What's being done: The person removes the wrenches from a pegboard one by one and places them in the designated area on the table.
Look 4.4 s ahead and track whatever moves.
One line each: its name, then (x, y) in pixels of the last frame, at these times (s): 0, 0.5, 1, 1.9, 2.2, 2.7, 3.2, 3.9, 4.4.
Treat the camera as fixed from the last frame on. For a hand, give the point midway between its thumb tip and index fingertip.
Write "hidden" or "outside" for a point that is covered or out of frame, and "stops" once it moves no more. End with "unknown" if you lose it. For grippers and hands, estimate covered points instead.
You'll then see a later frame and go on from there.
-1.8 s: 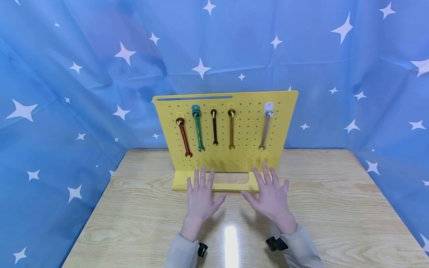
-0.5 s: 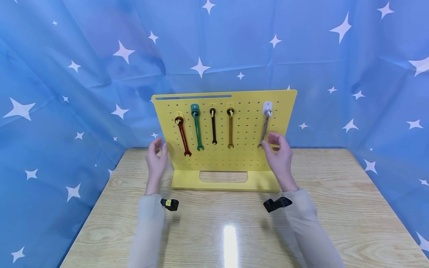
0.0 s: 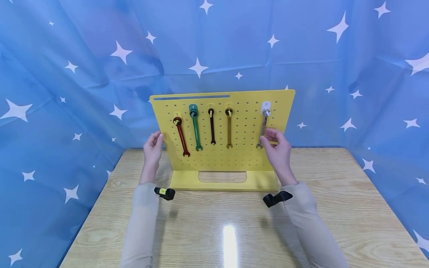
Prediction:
silver wrench: (263, 129) (263, 130) (261, 131) (264, 134) (264, 135) (267, 138) (275, 145) (288, 161) (296, 169)
right hand: (269, 134) (267, 133) (265, 133) (268, 136) (267, 137) (271, 139) (279, 146) (293, 161) (300, 169)

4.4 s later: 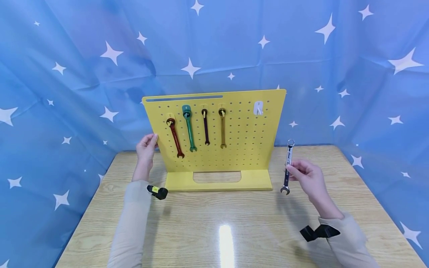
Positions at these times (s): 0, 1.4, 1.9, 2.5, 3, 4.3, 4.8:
silver wrench: (288, 167) (295, 192) (294, 197) (292, 200) stops
right hand: (292, 166) (301, 190) (299, 196) (298, 198) (297, 199) (296, 202) (297, 190)

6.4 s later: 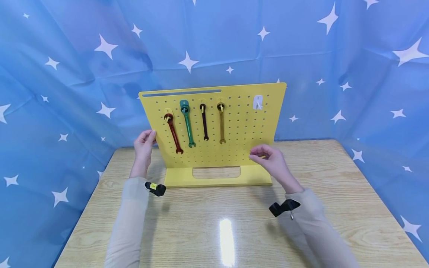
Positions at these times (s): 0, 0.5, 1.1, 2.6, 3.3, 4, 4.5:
gold wrench: (222, 124) (222, 124) (222, 124) (217, 126) (218, 133) (221, 133) (224, 135)
yellow pegboard hook: (221, 105) (221, 105) (221, 105) (221, 105) (221, 105) (219, 113) (218, 190)
right hand: (256, 155) (243, 143) (230, 131) (224, 128) (223, 134) (226, 134) (228, 137)

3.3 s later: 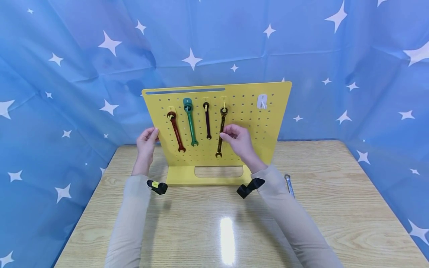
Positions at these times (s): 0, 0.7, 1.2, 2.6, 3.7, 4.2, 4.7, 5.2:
gold wrench: (221, 132) (224, 132) (227, 134) (244, 141) (267, 152) (279, 161) (293, 169) (305, 181)
yellow pegboard hook: (224, 104) (223, 112) (220, 190) (233, 267) stops
right hand: (226, 133) (229, 134) (231, 136) (249, 143) (273, 154) (284, 162) (299, 170) (310, 180)

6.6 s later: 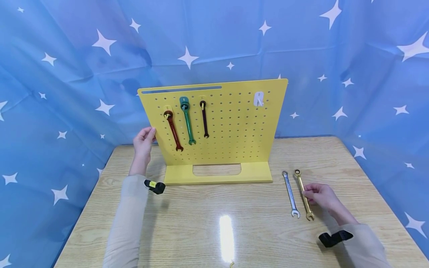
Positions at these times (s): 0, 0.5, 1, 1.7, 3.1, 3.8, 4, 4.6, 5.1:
right hand: (309, 194) (308, 194) (310, 195) (308, 198) (272, 154) (248, 146) (242, 144) (222, 134) (214, 126)

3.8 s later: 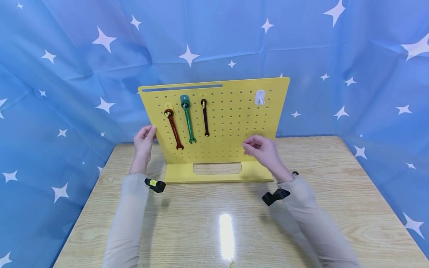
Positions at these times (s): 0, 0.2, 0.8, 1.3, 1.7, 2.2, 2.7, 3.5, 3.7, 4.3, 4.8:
right hand: (249, 145) (243, 143) (223, 133) (215, 125) (208, 123) stops

